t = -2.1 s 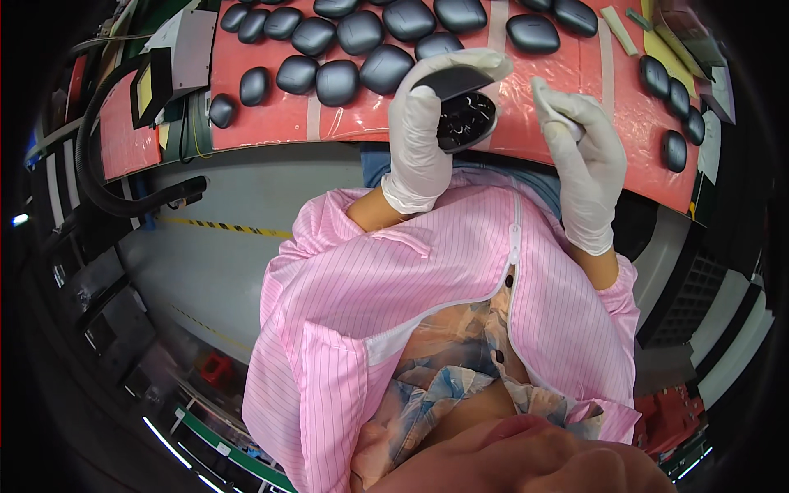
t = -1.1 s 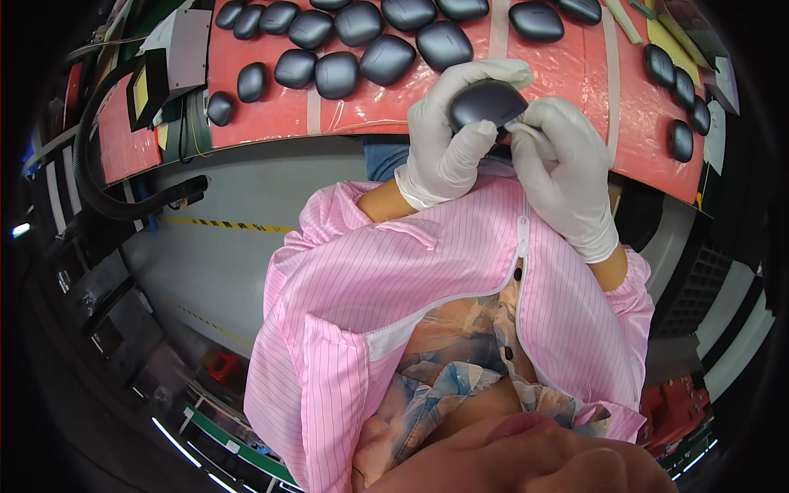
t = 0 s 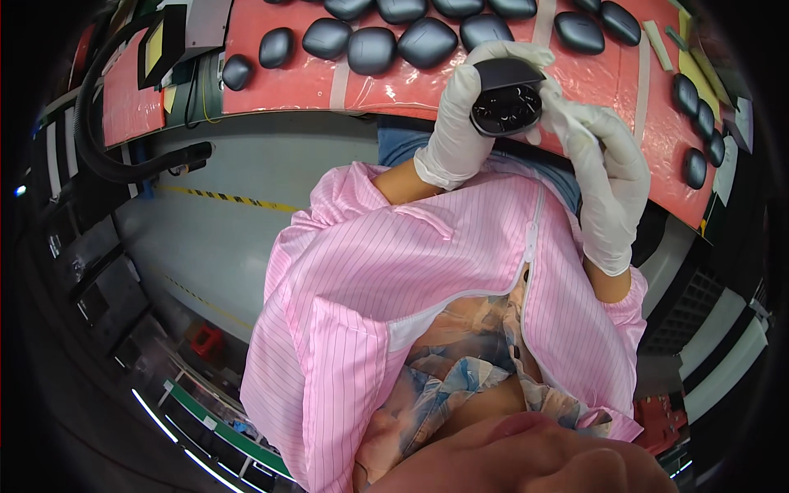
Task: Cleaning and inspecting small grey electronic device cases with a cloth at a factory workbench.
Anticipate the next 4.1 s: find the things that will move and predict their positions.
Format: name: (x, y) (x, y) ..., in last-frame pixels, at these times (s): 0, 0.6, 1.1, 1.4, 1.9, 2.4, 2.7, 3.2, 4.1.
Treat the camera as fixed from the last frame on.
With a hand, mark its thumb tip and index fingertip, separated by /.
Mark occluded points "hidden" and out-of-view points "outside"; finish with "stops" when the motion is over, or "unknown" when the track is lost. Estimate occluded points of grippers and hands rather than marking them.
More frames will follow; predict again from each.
grey earbud charging case: (505, 97) (501, 74) (529, 119) (513, 91) (531, 108) (532, 102) (517, 97) (529, 106) (521, 100)
white cleaning cloth: (556, 106) (489, 106) (541, 85) (580, 82) (584, 106) (575, 103) (561, 139) (600, 113) (591, 109)
left hand: (458, 63)/(540, 60) (450, 33)/(525, 49) (491, 39)/(558, 88) (474, 36)/(540, 74) (494, 44)/(565, 98) (480, 53)/(548, 60) (469, 35)/(561, 74) (478, 35)/(572, 93) (489, 46)/(549, 93)
right hand: (557, 142)/(539, 116) (517, 129)/(501, 108) (571, 101)/(549, 82) (584, 114)/(569, 90) (587, 130)/(579, 105) (565, 137)/(551, 105) (581, 158)/(564, 144) (603, 135)/(601, 113) (594, 123)/(592, 112)

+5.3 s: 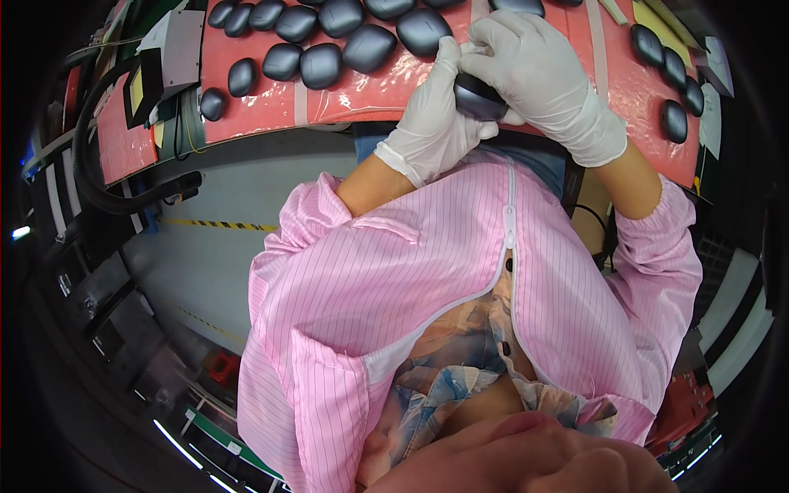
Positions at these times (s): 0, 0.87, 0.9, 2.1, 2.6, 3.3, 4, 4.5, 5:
grey earbud charging case: (478, 94) (495, 106) (495, 106) (468, 88) (483, 86) (635, 99) (679, 121) stops
grey earbud charging case: outside outside outside outside outside outside (593, 17) (545, 73) (548, 135)
white cleaning cloth: (472, 51) (524, 58) (524, 58) (558, 60) (515, 78) (545, 77) stops
left hand: (440, 37)/(501, 59) (482, 85)/(529, 91) (482, 86)/(528, 91) (463, 65)/(501, 54) (501, 120)/(476, 17) (564, 50)/outside (595, 51)/(619, 1) (539, 111)/(535, 62) (543, 148)/(536, 93)
right hand: (492, 83)/(477, 63) (512, 142)/(504, 71) (510, 144)/(504, 73) (565, 85)/(561, 63) (541, 100)/(533, 79) (630, 101)/(650, 87) (663, 117)/(687, 100) (579, 66)/(561, 50) (593, 100)/(561, 87)

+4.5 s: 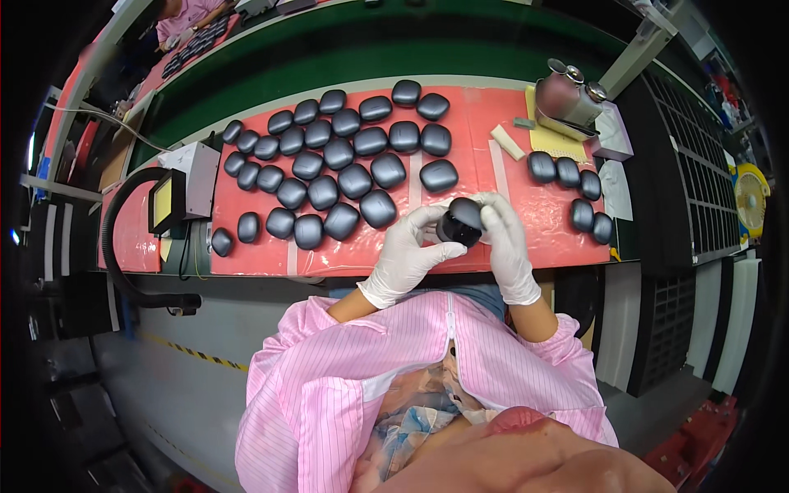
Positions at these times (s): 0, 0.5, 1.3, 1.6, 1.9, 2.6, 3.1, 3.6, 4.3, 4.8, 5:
grey earbud charging case: (462, 222) (468, 267) (393, 240) (392, 240) (391, 240) (385, 252) (212, 303) (239, 291) (228, 297) (301, 269) (367, 219)
white cleaning cloth: (469, 223) (469, 223) (472, 211) (474, 208) (506, 219) (472, 195) (468, 205) (591, 81) (550, 104) (479, 186) (493, 189)
left hand: (459, 251)/(455, 216) (464, 277)/(459, 238) (387, 226)/(424, 221) (385, 227)/(422, 223) (382, 225)/(422, 221) (368, 235)/(420, 239) (206, 294)/(213, 289) (219, 294)/(232, 283) (206, 306)/(219, 291) (261, 257)/(311, 232) (332, 194)/(382, 182)
right hand: (481, 211)/(471, 202) (495, 232)/(475, 229) (512, 202)/(510, 189) (501, 198)/(500, 190) (526, 214)/(522, 209) (476, 205)/(474, 195) (478, 213)/(472, 204) (590, 91)/(589, 80) (554, 115)/(548, 100) (481, 200)/(476, 188) (493, 201)/(489, 188)

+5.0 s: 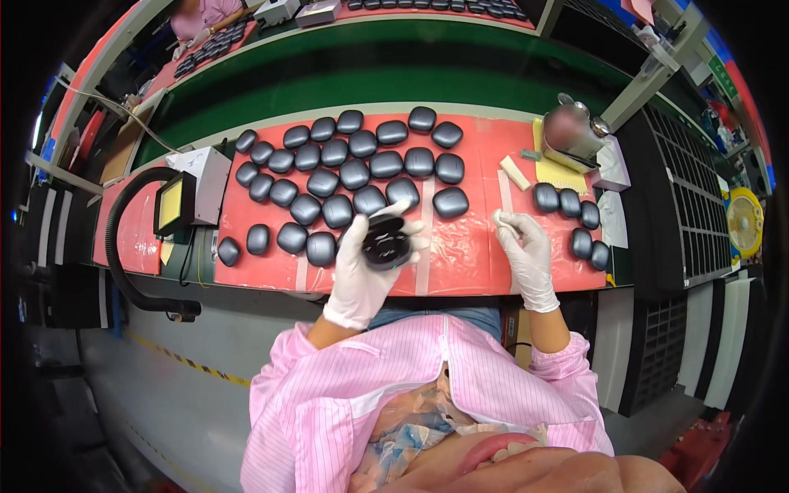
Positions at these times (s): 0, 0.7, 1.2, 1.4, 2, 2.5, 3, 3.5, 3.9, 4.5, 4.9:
grey earbud charging case: (386, 242) (444, 250) (439, 244) (438, 247) (439, 253) (435, 254) (426, 264) (435, 255) (433, 266) (433, 255) (426, 260)
white cleaning cloth: (501, 218) (470, 244) (495, 237) (450, 265) (492, 236) (450, 265) (454, 265) (472, 248) (459, 264) (486, 248) (475, 253)
left hand: (353, 214)/(400, 206) (423, 205)/(461, 221) (416, 206)/(458, 219) (416, 209)/(450, 211) (419, 212)/(460, 234) (412, 215)/(450, 239) (406, 222)/(444, 243) (414, 220)/(461, 240) (411, 226)/(457, 246) (396, 219)/(454, 228) (396, 222)/(460, 237)
right hand: (500, 229)/(497, 217) (479, 258)/(462, 245) (495, 254)/(484, 244) (469, 265)/(459, 264) (482, 261)/(475, 247) (472, 266)/(455, 252) (459, 272)/(447, 263) (486, 269)/(475, 254) (469, 276)/(456, 265) (483, 264)/(475, 253) (476, 265)/(469, 255)

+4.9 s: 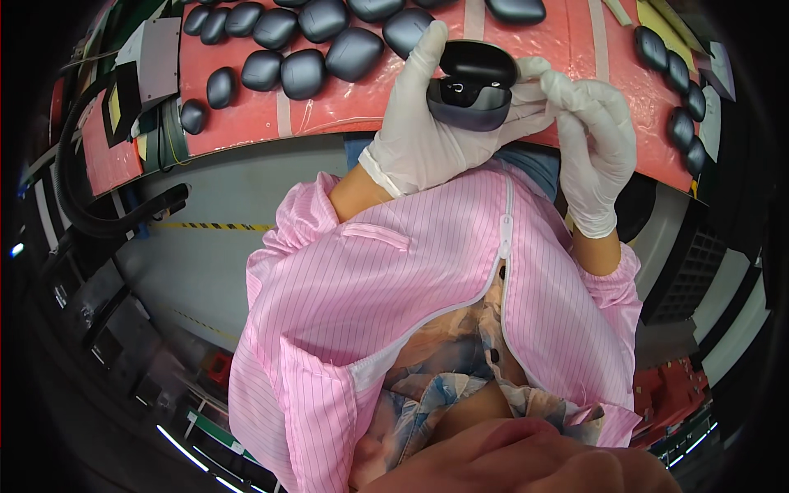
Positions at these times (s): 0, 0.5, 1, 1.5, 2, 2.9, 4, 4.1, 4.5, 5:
grey earbud charging case: (472, 85) (473, 102) (463, 103) (476, 88) (472, 94) (464, 90) (453, 83) (457, 84) (448, 64) (463, 72)
white cleaning cloth: (555, 88) (507, 122) (531, 87) (458, 124) (532, 112) (512, 116) (515, 125) (516, 115) (497, 111) (539, 95)
left hand: (417, 23)/(532, 57) (464, 89)/(498, 59) (406, 113)/(505, 56) (431, 80)/(505, 56) (405, 51)/(517, 49) (392, 53)/(506, 44) (361, 58)/(497, 36) (363, 61)/(498, 35) (381, 44)/(470, 8) (384, 31)/(484, 31)
right hand: (553, 106)/(547, 89) (528, 118)/(509, 106) (548, 118)/(529, 97) (476, 143)/(458, 121) (547, 127)/(537, 103) (526, 135)/(503, 113) (520, 141)/(504, 126) (512, 139)/(502, 121) (500, 126)/(480, 115) (547, 120)/(536, 94)

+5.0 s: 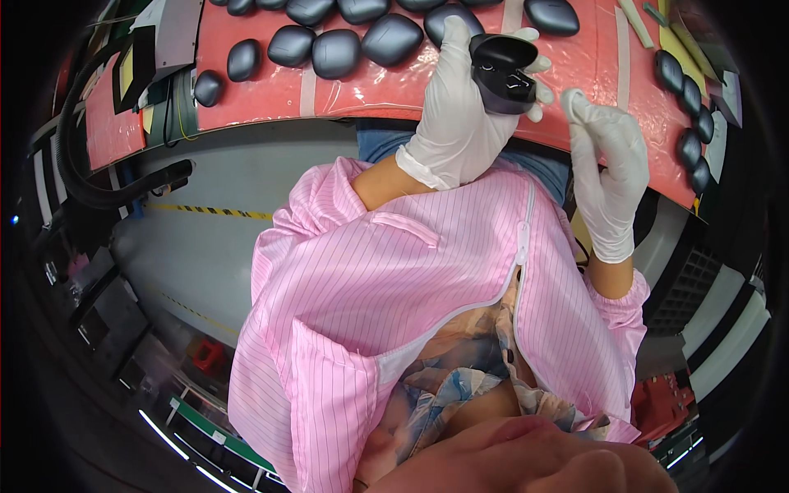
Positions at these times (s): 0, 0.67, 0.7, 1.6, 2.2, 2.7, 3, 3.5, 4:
grey earbud charging case: (503, 73) (520, 98) (521, 101) (528, 95) (525, 95) (541, 110) (545, 113) (562, 119) (657, 127)
white cleaning cloth: (574, 105) (579, 82) (554, 87) (618, 92) (568, 90) (620, 96) stops
left hand: (433, 21)/(526, 38) (479, 32)/(546, 80) (479, 33)/(549, 80) (530, 73)/(561, 77) (502, 58)/(564, 80) (529, 65)/(578, 92) (541, 70)/(580, 98) (558, 149)/(578, 61) (565, 46)/(562, 2)
right hand: (576, 129)/(571, 104) (591, 105)/(580, 77) (578, 108)/(560, 78) (599, 112)/(603, 89) (557, 117)/(553, 88) (557, 135)/(578, 69) (550, 145)/(587, 65) (598, 134)/(635, 96) (659, 130)/(676, 120)

